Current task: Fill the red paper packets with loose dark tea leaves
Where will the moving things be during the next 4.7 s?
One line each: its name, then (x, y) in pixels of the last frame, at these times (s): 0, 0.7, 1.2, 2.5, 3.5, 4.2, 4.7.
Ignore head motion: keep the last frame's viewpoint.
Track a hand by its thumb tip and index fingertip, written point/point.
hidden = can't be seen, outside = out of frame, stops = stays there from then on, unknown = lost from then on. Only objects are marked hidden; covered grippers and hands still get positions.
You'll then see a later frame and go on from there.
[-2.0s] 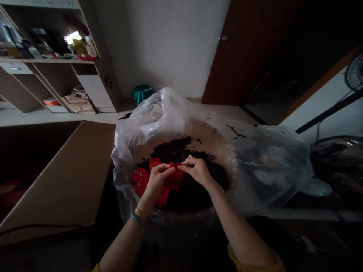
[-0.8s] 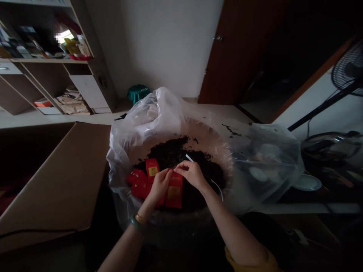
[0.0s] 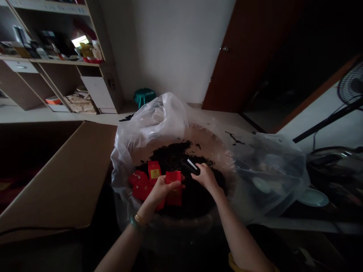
red paper packet: (174, 188) (173, 194) (173, 192) (173, 192) (152, 161) (147, 160) (147, 160)
red paper packet: (161, 204) (161, 204) (161, 204) (161, 204) (161, 204) (164, 178) (170, 188)
black handheld heat sealer with white cord: (195, 168) (179, 176) (179, 175) (182, 173) (195, 167) (200, 169) (205, 171)
left hand: (183, 182)/(182, 178) (184, 185)/(182, 180) (183, 183)/(181, 180) (182, 180)/(178, 179) (156, 175)/(162, 165) (169, 176)/(169, 177) (169, 169)/(167, 170)
right hand: (193, 173)/(194, 165) (182, 180)/(175, 173) (182, 180)/(176, 171) (183, 178)/(180, 169) (192, 172)/(193, 164) (191, 171)/(191, 164) (177, 175)/(172, 165)

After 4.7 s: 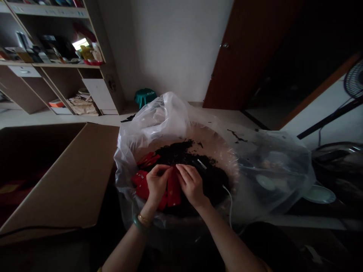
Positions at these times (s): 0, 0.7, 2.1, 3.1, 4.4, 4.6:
red paper packet: (173, 187) (180, 182) (179, 183) (185, 174) (183, 180) (186, 183)
left hand: (172, 168)/(170, 169) (179, 173)/(178, 170) (178, 173)/(177, 169) (174, 174)/(175, 169) (175, 178)/(171, 166) (179, 189)/(183, 172)
right hand: (180, 173)/(175, 164) (185, 173)/(179, 162) (189, 175)/(182, 163) (191, 176)/(188, 175) (190, 175)/(178, 178) (187, 174)/(175, 178)

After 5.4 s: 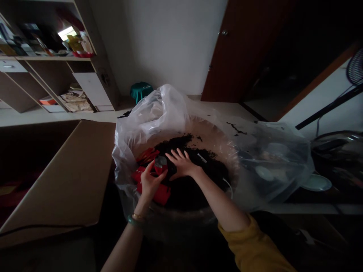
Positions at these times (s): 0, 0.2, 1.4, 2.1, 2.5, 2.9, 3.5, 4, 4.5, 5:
red paper packet: (161, 166) (159, 166) (170, 167) (174, 166) (168, 166) (165, 167) (169, 165) stops
left hand: (166, 170)/(157, 160) (164, 169)/(156, 160) (172, 172)/(167, 160) (177, 170)/(172, 159) (174, 168)/(166, 157) (172, 168)/(164, 157) (176, 169)/(169, 157) (176, 169)/(169, 161) (176, 172)/(170, 164) (175, 169)/(167, 161)
right hand: (170, 181)/(167, 155) (176, 185)/(166, 168) (191, 167)/(188, 162) (181, 162)/(173, 159) (188, 184)/(180, 163) (177, 188)/(169, 179) (180, 160)/(176, 156) (175, 164)/(171, 162) (173, 164)/(172, 164) (176, 174)/(169, 161)

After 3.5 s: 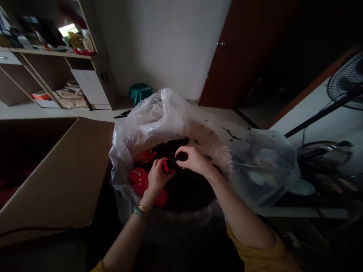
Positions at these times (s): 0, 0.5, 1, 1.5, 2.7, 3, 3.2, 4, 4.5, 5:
red paper packet: (166, 166) (166, 168) (166, 169) (166, 167) (171, 173) (172, 169) (174, 173) (175, 167) (172, 174) (180, 170)
left hand: (173, 170)/(166, 159) (173, 171)/(166, 162) (173, 173)/(167, 165) (172, 171)/(164, 162) (176, 180)/(170, 175) (177, 171)/(175, 172) (175, 167)/(175, 172) (180, 181)/(176, 165) (178, 178)/(176, 174) (186, 182)/(180, 166)
right hand: (178, 162)/(175, 158) (173, 166)/(169, 164) (170, 165)/(170, 165) (174, 176)/(167, 162) (176, 170)/(176, 174) (176, 168)/(175, 162) (177, 164)/(178, 165) (179, 166)/(180, 168) (178, 166)/(178, 168) (181, 162)/(180, 156)

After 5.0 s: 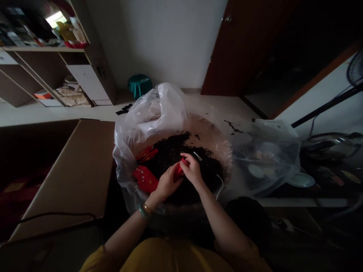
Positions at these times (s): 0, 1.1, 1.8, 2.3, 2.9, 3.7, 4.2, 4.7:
red paper packet: (180, 168) (173, 176) (172, 181) stops
black handheld heat sealer with white cord: (203, 161) (200, 160) (179, 166) (180, 165) (180, 166) (182, 164) (191, 159) (198, 161)
left hand: (185, 179)/(179, 164) (180, 176)/(178, 173) (181, 177)/(176, 178) (184, 176)/(178, 177) (183, 176)/(176, 178) (183, 178)/(178, 176) (177, 166)/(175, 164) (172, 163)/(173, 170)
right hand: (181, 161)/(179, 155) (194, 163)/(196, 156) (171, 170)/(173, 162) (172, 170)/(177, 166) (174, 169)/(175, 161) (176, 167)/(176, 161) (185, 160)/(187, 154) (177, 164)/(178, 164)

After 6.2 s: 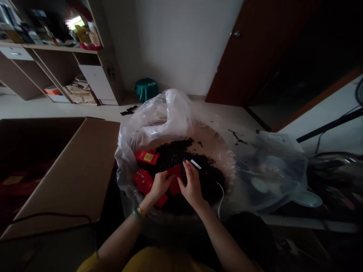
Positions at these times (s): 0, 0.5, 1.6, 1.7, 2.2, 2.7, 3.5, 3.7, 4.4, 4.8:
red paper packet: (175, 179) (176, 179) (179, 186) (178, 186) (180, 188) (181, 179) (181, 177) (180, 181) (178, 178) (160, 165)
left hand: (176, 175)/(175, 176) (175, 177)/(168, 161) (179, 179)/(180, 184) (178, 179)/(179, 185) (177, 180)/(180, 172) (172, 175)/(173, 174) (171, 172)/(171, 172) (171, 173)/(171, 175) (170, 182)/(176, 169) (163, 170)/(157, 160)
right hand: (180, 176)/(181, 163) (186, 176)/(181, 176) (187, 175)/(183, 169) (185, 176)/(182, 172) (184, 174)/(183, 175) (184, 179)/(183, 181) (183, 176)/(178, 176) (185, 175)/(178, 179) (179, 170)/(167, 174) (174, 194)/(167, 177)

